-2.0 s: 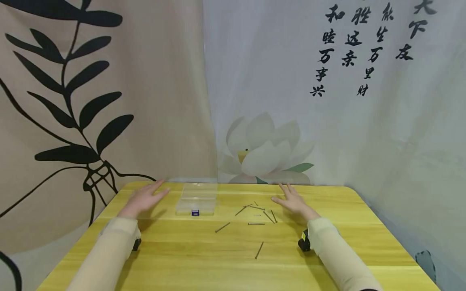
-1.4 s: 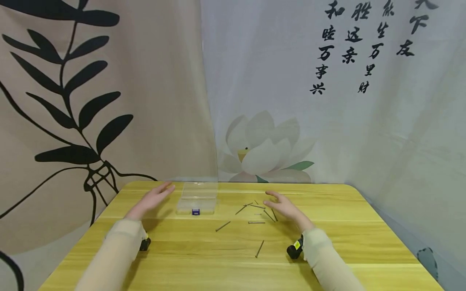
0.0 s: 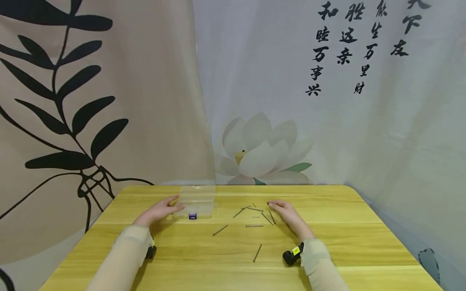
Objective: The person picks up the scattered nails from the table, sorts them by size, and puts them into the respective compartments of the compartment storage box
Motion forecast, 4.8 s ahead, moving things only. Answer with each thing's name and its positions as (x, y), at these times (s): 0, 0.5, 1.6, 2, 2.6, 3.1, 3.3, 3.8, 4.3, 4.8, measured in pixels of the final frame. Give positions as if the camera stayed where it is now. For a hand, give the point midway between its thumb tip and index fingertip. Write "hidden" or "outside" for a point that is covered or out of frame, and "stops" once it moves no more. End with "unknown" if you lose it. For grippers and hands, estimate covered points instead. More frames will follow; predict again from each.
left hand: (177, 200) (178, 202) (176, 207) stops

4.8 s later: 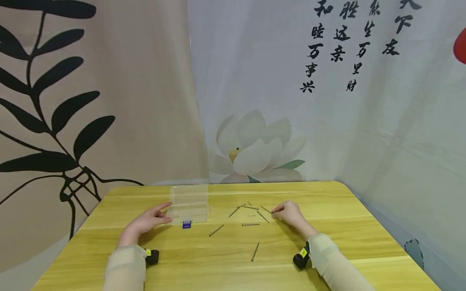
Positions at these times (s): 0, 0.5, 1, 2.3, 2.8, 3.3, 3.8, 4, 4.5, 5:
long metal nail: (267, 210) (266, 211) (269, 204) (263, 187) (245, 189) (229, 189) (219, 191) (215, 192) (206, 194) (201, 200)
right hand: (267, 214) (267, 213) (270, 205) (264, 187) (246, 189) (231, 189) (221, 191) (217, 191) (209, 194) (204, 199)

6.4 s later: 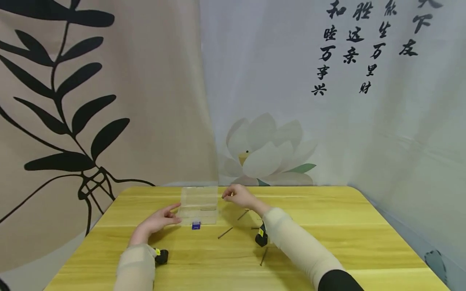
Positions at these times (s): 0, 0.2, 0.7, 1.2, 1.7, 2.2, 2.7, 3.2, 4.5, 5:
long metal nail: (264, 256) (264, 256) (264, 256) (264, 256) (264, 256) (264, 256) (262, 254) (260, 250) (254, 211) (243, 203)
right hand: (219, 198) (230, 198) (253, 212) (264, 227) (265, 243) (265, 246) (266, 247) (265, 242) (256, 205) (245, 197)

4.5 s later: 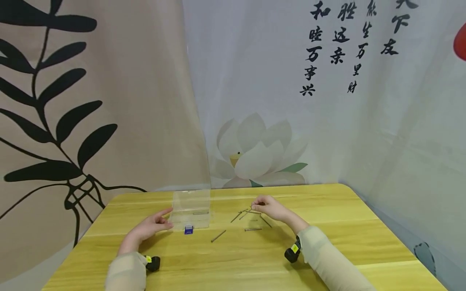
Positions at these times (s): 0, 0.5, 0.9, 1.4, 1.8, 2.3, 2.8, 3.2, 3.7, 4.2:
long metal nail: (246, 213) (235, 206) (227, 199) (218, 198) (208, 201) (203, 206) (199, 213) stops
right hand: (247, 207) (237, 200) (229, 195) (220, 193) (211, 196) (204, 201) (200, 207) (205, 205) (233, 200) (254, 209)

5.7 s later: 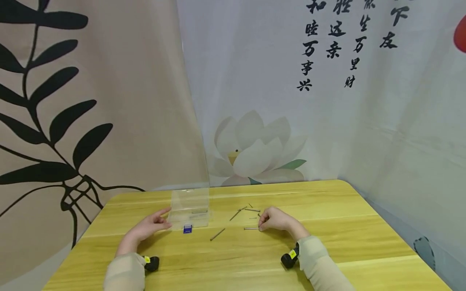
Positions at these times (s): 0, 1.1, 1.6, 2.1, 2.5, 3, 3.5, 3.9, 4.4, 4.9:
long metal nail: (252, 229) (252, 219) (256, 212) (255, 207) (249, 201) (235, 199) (227, 195) (216, 194) (208, 197) (201, 201)
right hand: (255, 228) (256, 213) (259, 209) (257, 204) (252, 198) (238, 195) (230, 191) (219, 192) (211, 193) (204, 197)

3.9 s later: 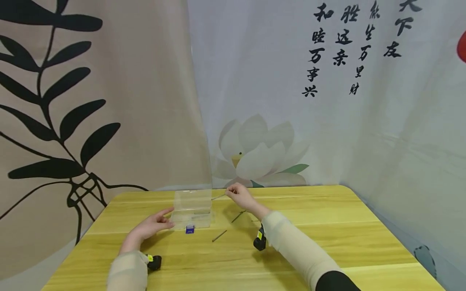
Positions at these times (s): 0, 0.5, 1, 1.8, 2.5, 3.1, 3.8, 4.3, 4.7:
long metal nail: (219, 196) (211, 199) (205, 203) (200, 212) (201, 218) stops
right hand: (222, 194) (214, 194) (207, 198) (202, 206) (220, 197) (247, 200) (258, 211) stops

